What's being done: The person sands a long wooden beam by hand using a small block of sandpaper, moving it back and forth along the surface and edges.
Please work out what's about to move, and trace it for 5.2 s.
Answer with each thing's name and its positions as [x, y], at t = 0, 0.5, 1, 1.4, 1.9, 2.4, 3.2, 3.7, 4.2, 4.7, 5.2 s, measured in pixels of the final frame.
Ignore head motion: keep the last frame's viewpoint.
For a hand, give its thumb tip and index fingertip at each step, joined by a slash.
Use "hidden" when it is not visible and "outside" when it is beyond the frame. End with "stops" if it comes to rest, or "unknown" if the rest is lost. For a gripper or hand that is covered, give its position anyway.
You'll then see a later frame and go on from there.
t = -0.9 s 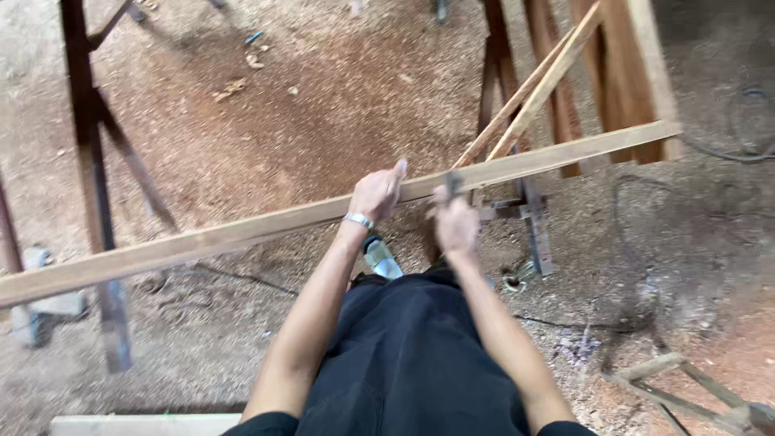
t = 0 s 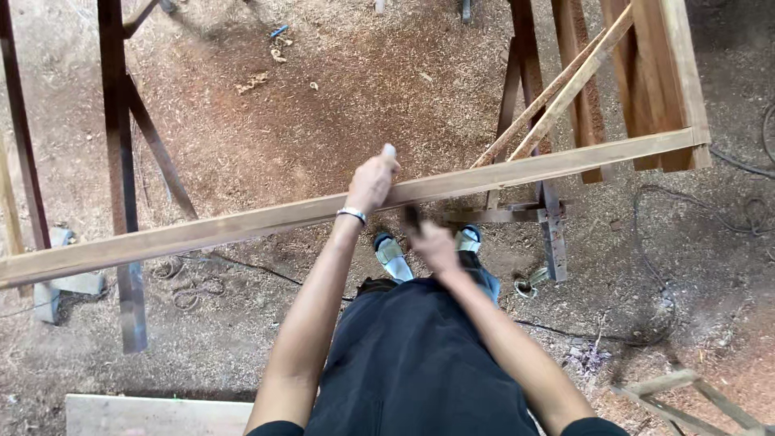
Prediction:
small dark sandpaper block: [412, 220] [510, 224] [465, 229] [444, 219] [597, 172] [600, 145] [713, 136] [727, 151] [648, 162] [648, 159] [615, 157]
left hand: [386, 145]/[399, 169] [398, 171]/[392, 178] [424, 194]/[416, 185] [439, 210]/[441, 206] [485, 202]/[479, 196] [439, 159]/[419, 183] [431, 166]/[410, 180] [416, 167]/[394, 186] stops
right hand: [407, 228]/[416, 238] [529, 217]/[499, 237] [470, 226]/[451, 233] [465, 227]/[457, 234] [587, 174]/[585, 163] [600, 156]/[585, 159] [701, 151]/[696, 133] [708, 161]/[713, 141] [659, 165]/[634, 163] [641, 175]/[633, 163] [602, 176]/[592, 157]

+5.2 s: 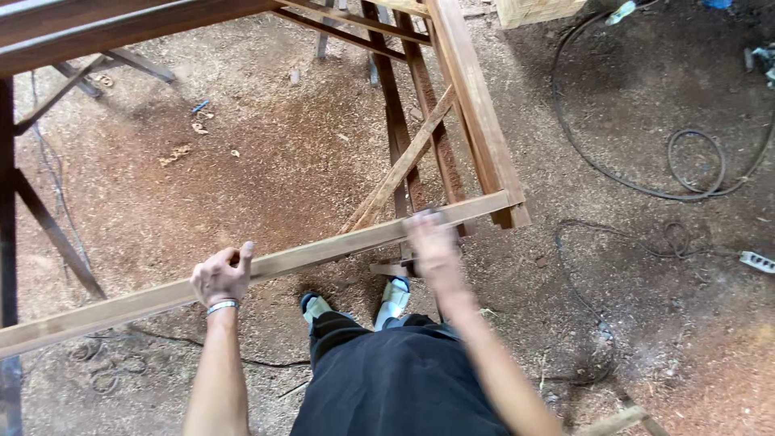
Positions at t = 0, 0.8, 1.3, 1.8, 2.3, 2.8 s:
small dark sandpaper block: [424, 220] [412, 228] [355, 246] [446, 219] [426, 225] [369, 219]
left hand: [252, 245]/[240, 264] [245, 242]/[240, 261] [241, 243]/[234, 253] [355, 275]/[335, 245] [182, 278]/[200, 246] [235, 295]/[202, 253]
right hand: [416, 239]/[404, 222] [421, 233]/[398, 227] [368, 254]/[351, 243] [448, 246]/[439, 219] [419, 246]/[416, 223] [366, 232]/[368, 212]

